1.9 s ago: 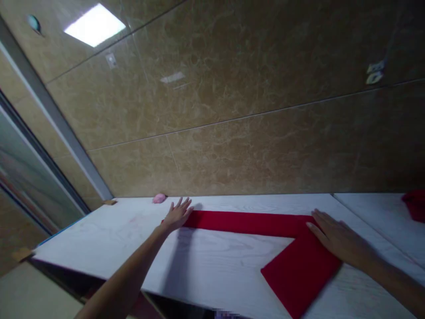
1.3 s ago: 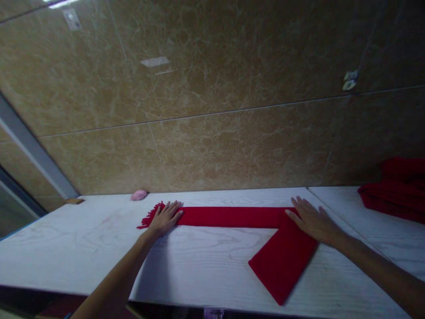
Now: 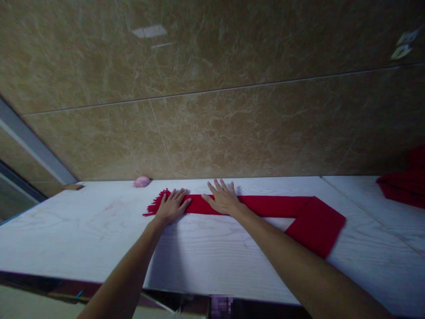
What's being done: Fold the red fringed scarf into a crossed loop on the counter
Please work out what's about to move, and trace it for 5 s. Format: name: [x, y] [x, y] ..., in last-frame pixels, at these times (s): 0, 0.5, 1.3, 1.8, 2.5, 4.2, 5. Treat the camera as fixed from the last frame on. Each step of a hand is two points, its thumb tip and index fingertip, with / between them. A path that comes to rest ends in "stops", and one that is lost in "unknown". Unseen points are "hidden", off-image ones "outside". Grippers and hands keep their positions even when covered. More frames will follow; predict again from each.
red fringed scarf: [272, 206] [272, 206] [272, 206] [272, 206] hidden [288, 220] [295, 233]
right hand: [201, 193]/[208, 183] [191, 196]/[199, 184] [237, 191]/[240, 180] [246, 199]/[246, 188] [248, 216]/[246, 202] [297, 198]/[282, 213] [335, 241]/[315, 239]

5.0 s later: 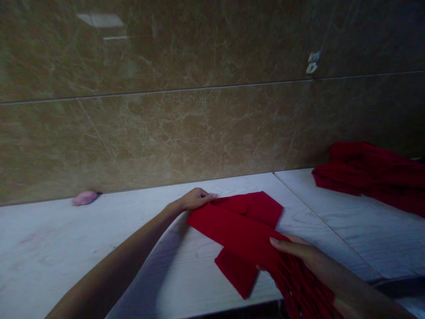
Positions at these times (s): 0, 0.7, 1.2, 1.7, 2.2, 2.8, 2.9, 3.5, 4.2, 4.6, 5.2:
red fringed scarf: [244, 232] [243, 245] [243, 246] [242, 247] [241, 249] [243, 247] [243, 247] [237, 242] [234, 237] [233, 239] [238, 237]
left hand: [218, 197]/[202, 206] [221, 207]/[206, 212] [225, 203]/[216, 215] [223, 203]/[216, 214] [217, 194]/[216, 195] [223, 215]/[222, 201] [224, 220]/[222, 205] [206, 197]/[199, 204] [198, 190]/[195, 191] [213, 210]/[216, 199] [237, 220]/[246, 210]
right hand: [263, 238]/[253, 237] [269, 273]/[262, 271] [264, 267]/[256, 264] [270, 278]/[262, 276] [285, 273]/[282, 268] [245, 197]/[241, 187] [245, 199]/[243, 189] [253, 184]/[258, 192] [251, 182]/[255, 181] [241, 203]/[239, 193] [241, 250]/[259, 257]

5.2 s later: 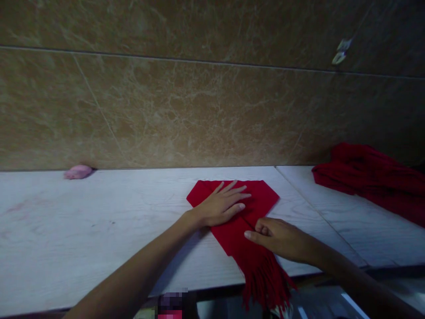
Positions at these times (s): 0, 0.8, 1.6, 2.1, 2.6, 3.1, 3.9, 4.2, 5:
red fringed scarf: [239, 222] [241, 223] [230, 211] [234, 202] [234, 204] [234, 207] [235, 208] [234, 209] [233, 206]
left hand: [244, 206]/[251, 197] [245, 212]/[247, 201] [227, 187]/[230, 193] [213, 167]/[216, 177] [215, 170]/[218, 180] [230, 189]/[231, 196] [236, 198]/[238, 202] [237, 198]/[237, 201] [225, 181]/[229, 192]
right hand: [245, 233]/[261, 240] [247, 243]/[245, 247] [227, 182]/[223, 185] [229, 211]/[229, 213] [233, 210]/[231, 212] [249, 246]/[250, 237] [244, 227]/[252, 233] [244, 229]/[252, 237] [245, 240]/[235, 235]

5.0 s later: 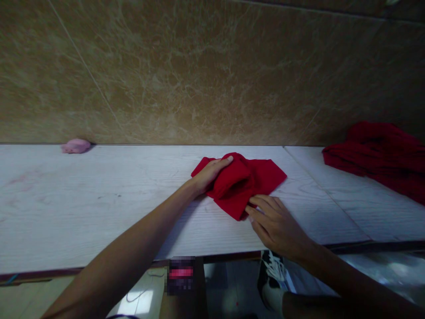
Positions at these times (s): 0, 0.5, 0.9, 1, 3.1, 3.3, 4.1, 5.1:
red fringed scarf: [239, 183] [239, 182] [239, 182] [240, 182] [245, 177] [246, 179] [248, 186] [248, 188]
left hand: [234, 156]/[237, 169] [228, 152]/[237, 162] [228, 152]/[237, 161] [229, 153]/[237, 161] [233, 155]/[232, 154] [235, 167]/[233, 163] [242, 182]/[241, 180] [242, 210]/[232, 205]
right hand: [253, 215]/[242, 210] [246, 217]/[241, 217] [244, 215]/[241, 220] [244, 214]/[244, 222] unknown

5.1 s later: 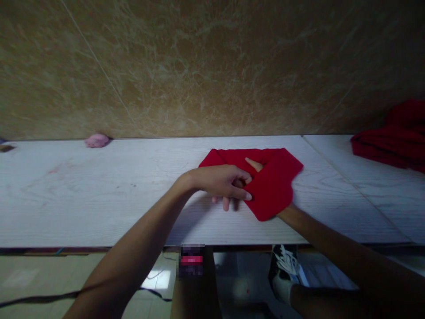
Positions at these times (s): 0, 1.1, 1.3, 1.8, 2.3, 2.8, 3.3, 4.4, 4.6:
red fringed scarf: [260, 179] [258, 177] [259, 177] [267, 178] [263, 177] [264, 181] [261, 189] [261, 183] [261, 183]
left hand: [253, 201]/[243, 197] [247, 199]/[238, 194] [246, 198]/[238, 194] [246, 198]/[238, 195] [226, 151]/[226, 153] [234, 143]/[223, 153] [240, 159]/[231, 167] [244, 162]/[236, 168] [243, 162]/[234, 168]

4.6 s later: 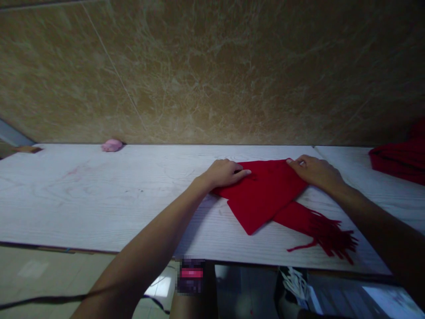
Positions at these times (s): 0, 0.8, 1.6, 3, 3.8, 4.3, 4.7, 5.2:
red fringed scarf: [268, 195] [262, 196] [260, 204] [263, 203] [263, 210] [254, 211] [251, 202] [248, 197]
left hand: [249, 173]/[240, 178] [288, 176]/[269, 180] [282, 173]/[268, 180] [251, 201]/[231, 204] [242, 200]/[234, 202] [220, 165]/[212, 171] [221, 159]/[215, 167] [241, 171]/[243, 161]
right hand: [286, 161]/[293, 169] [278, 212]/[277, 203] [266, 227]/[259, 232] [259, 232]/[251, 212] [258, 249]/[243, 225] [329, 187]/[333, 201] [287, 162]/[290, 170] [260, 168]/[257, 159]

